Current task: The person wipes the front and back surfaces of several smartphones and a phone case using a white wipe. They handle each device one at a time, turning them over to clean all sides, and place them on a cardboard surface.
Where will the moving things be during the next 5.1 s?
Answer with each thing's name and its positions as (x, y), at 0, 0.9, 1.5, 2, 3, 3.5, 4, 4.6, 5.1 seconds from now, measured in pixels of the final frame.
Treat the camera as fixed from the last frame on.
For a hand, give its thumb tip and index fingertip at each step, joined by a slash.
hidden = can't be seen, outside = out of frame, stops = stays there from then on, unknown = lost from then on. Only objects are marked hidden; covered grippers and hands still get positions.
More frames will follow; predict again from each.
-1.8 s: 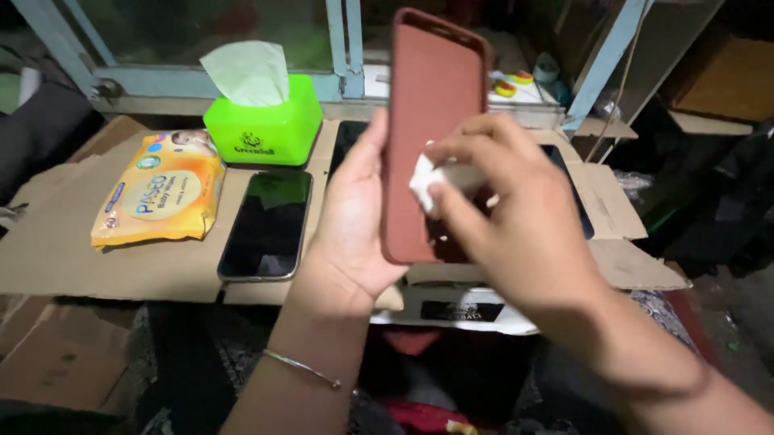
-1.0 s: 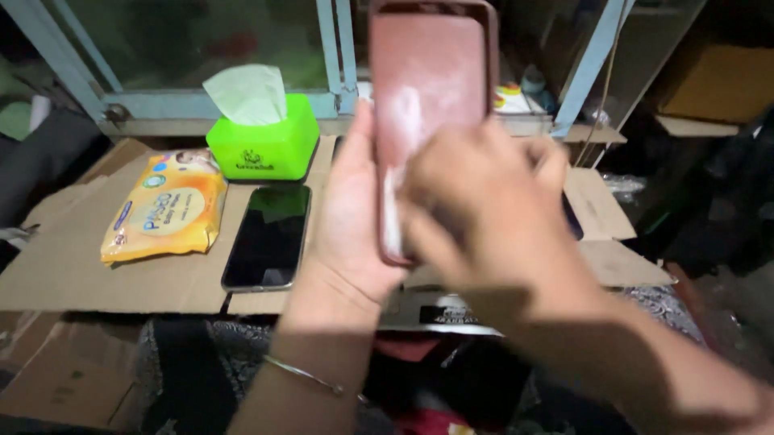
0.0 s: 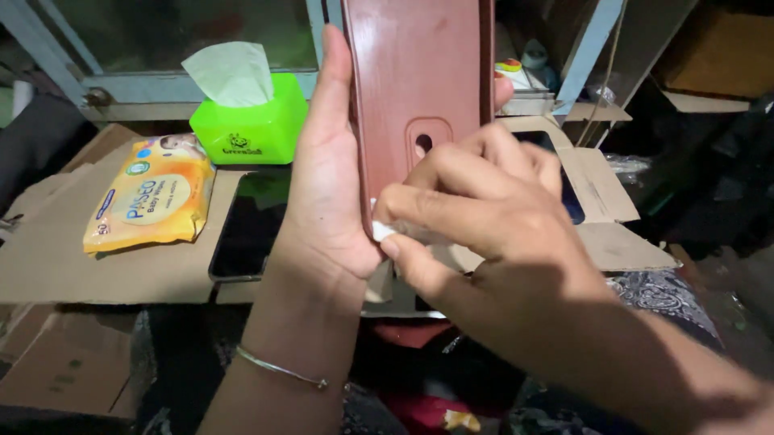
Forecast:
reddish-brown phone case: (421, 97) (416, 105) (430, 95) (437, 93) (423, 94) (437, 83) (449, 70) (429, 98) (430, 101)
crumpled white wipe: (385, 227) (391, 223) (411, 224) (445, 211) (459, 197) (449, 177) (460, 148) (479, 130) (445, 178)
left hand: (321, 39)/(458, 49) (325, 63)/(427, 63) (340, 34)/(452, 64) (345, 43)/(447, 56) (349, 40)/(443, 56) (366, 11)/(439, 63) outside/(463, 60) (380, 32)/(459, 96) (379, 9)/(464, 91)
right hand: (399, 252)/(388, 218) (428, 241)/(402, 230) (434, 223)/(411, 216) (464, 236)/(453, 211) (446, 200)/(454, 184) (446, 180)/(470, 173) (436, 142)/(476, 140) (477, 117)/(484, 115) (449, 189)/(451, 161)

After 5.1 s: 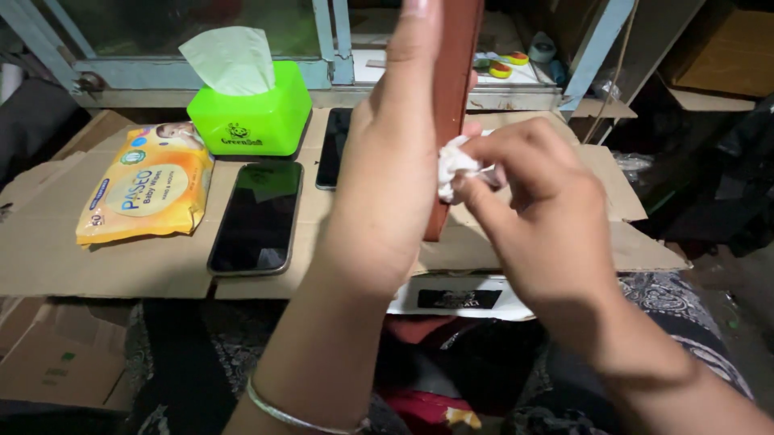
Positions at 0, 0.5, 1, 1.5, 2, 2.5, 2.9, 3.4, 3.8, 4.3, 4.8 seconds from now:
reddish-brown phone case: (453, 85) (462, 85) (435, 92) (427, 91) (491, 106) (470, 178) (459, 168) (448, 148) (449, 173) (461, 185) (446, 169)
crumpled white wipe: (460, 168) (458, 203) (443, 210) (445, 209) (489, 158) (492, 116) (469, 144) (454, 153) (489, 84) (479, 143) (467, 169)
left hand: outside/(486, 76) outside/(486, 47) outside/(462, 29) (349, 13)/(450, 52) (448, 44)/(518, 108) (445, 122)/(493, 173) (442, 113)/(494, 155) (424, 86)/(485, 136) (435, 112)/(472, 163) (441, 123)/(481, 188) (416, 116)/(469, 167)
right hand: (463, 179)/(466, 151) (439, 215)/(424, 239) (425, 208)/(427, 242) (448, 231)/(447, 230) (486, 156)/(508, 165) (488, 109)/(497, 108) (479, 166)/(469, 139) (451, 162)/(467, 161) (466, 93)/(477, 85) (464, 99)/(456, 121) (462, 141)/(476, 129)

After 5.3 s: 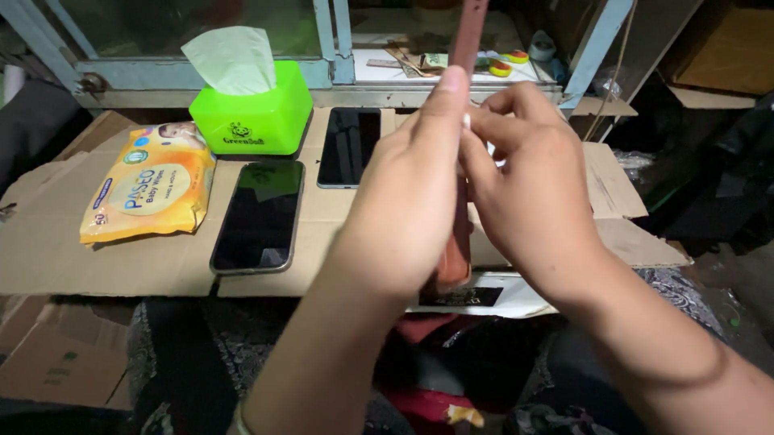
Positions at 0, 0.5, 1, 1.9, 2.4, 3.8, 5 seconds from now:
reddish-brown phone case: (462, 145) (460, 194) (481, 217) (517, 229) (479, 208) (468, 276) (459, 232)
crumpled white wipe: (478, 133) (444, 93) (470, 104) (467, 94) (448, 103) (418, 130) (427, 120)
left hand: (443, 75)/(493, 147) (382, 58)/(454, 89) (436, 79)/(486, 99) (444, 42)/(538, 72) (430, 69)/(498, 98) (401, 67)/(475, 96) (372, 55)/(462, 66)
right hand: (461, 134)/(457, 116) (447, 109)/(445, 87) (473, 109)/(473, 103) (461, 88)/(459, 107) (463, 125)/(448, 132) (418, 124)/(417, 111) (448, 145)/(452, 128)

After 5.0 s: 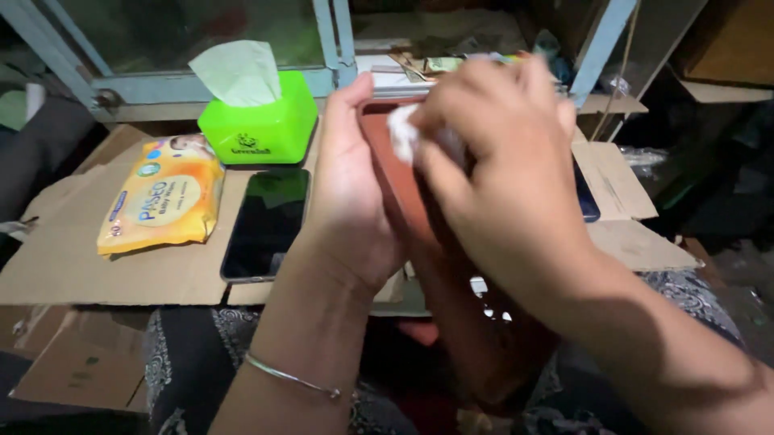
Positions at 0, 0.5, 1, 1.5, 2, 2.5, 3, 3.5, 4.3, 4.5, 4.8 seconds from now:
reddish-brown phone case: (447, 242) (444, 249) (443, 252) (428, 192) (424, 192) (451, 207) (469, 246) (453, 218) (334, 162) (322, 151) (463, 138)
crumpled white wipe: (409, 133) (422, 156) (410, 143) (491, 103) (435, 164) (474, 88) (490, 124) (413, 137) (434, 216) (499, 158) (527, 75)
left hand: (352, 73)/(441, 79) (359, 102)/(432, 112) (370, 88)/(451, 98) (321, 44)/(432, 93) (290, 47)/(387, 66) (428, 25)/(478, 41) (445, 60)/(463, 33) (328, 46)/(429, 52) (198, 61)/(283, 57) (132, 66)/(222, 64) (356, 133)/(347, 133)
right hand: (432, 156)/(434, 140) (451, 175)/(440, 161) (425, 147)/(416, 128) (515, 107)/(495, 80) (425, 166)/(442, 141) (468, 90)/(471, 101) (490, 102)/(469, 77) (412, 133)/(384, 122) (453, 216)/(433, 210) (514, 157)/(485, 148) (539, 48)/(501, 61)

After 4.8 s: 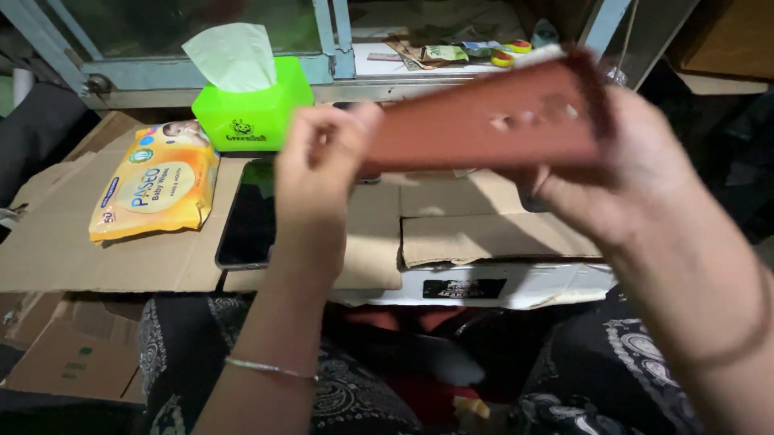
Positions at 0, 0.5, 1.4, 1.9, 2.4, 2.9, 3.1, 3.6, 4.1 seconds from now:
reddish-brown phone case: (472, 121) (461, 88) (438, 196) (430, 166) (397, 140) (397, 103) (416, 111) (389, 103) (425, 102)
crumpled white wipe: (538, 57) (559, 65) (430, 165) (391, 170) (387, 249) (446, 188) (470, 112) (429, 170) (427, 71)
left hand: (364, 114)/(354, 116) (467, 159)/(484, 120) (389, 164)/(455, 155) (379, 142)/(450, 131) (335, 123)/(422, 110) (324, 97)/(417, 80) (339, 94)/(430, 77) (311, 78)/(413, 68) (340, 78)/(436, 65)
right hand: (552, 29)/(513, 42) (585, 72)/(561, 57) (443, 179)/(433, 158) (413, 187)/(394, 151) (397, 254)/(371, 215) (451, 197)/(461, 190) (484, 151)/(499, 150) (467, 172)/(484, 116) (430, 84)/(425, 59)

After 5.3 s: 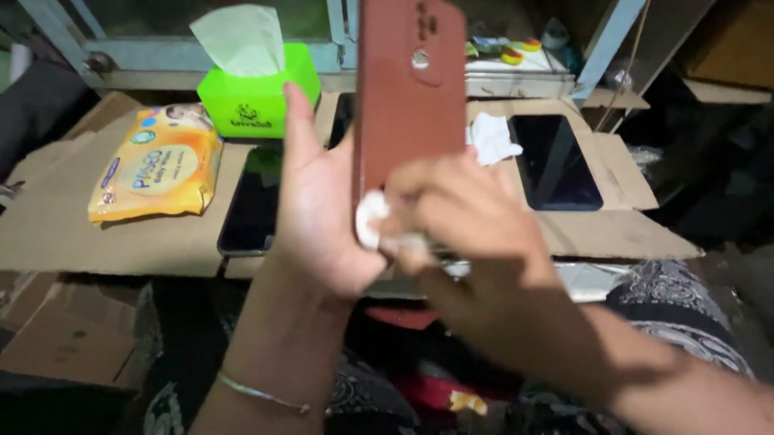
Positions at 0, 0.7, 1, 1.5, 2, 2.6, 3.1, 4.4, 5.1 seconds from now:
reddish-brown phone case: (411, 115) (458, 126) (443, 79) (479, 116) (501, 153) (459, 211) (459, 213) (428, 199) (421, 210)
crumpled white wipe: (377, 222) (463, 71) (432, 120) (503, 40) (559, 16) (453, 55) (511, 92) (445, 177) (473, 130)
left hand: (278, 95)/(427, 88) (505, 151)/(502, 151) (525, 213)/(489, 125) (447, 199)/(478, 114) (551, 190)/(532, 120) (392, 75)/(483, 69) (409, 104)/(440, 106) (365, 110)/(409, 97) (361, 107)/(395, 94)
right hand: (395, 246)/(393, 233) (443, 73)/(437, 59) (464, 141)/(452, 132) (491, 54)/(483, 45) (550, 11)/(531, 23) (440, 63)/(451, 60) (493, 91)/(490, 104) (449, 202)/(455, 188) (462, 154)/(474, 157)

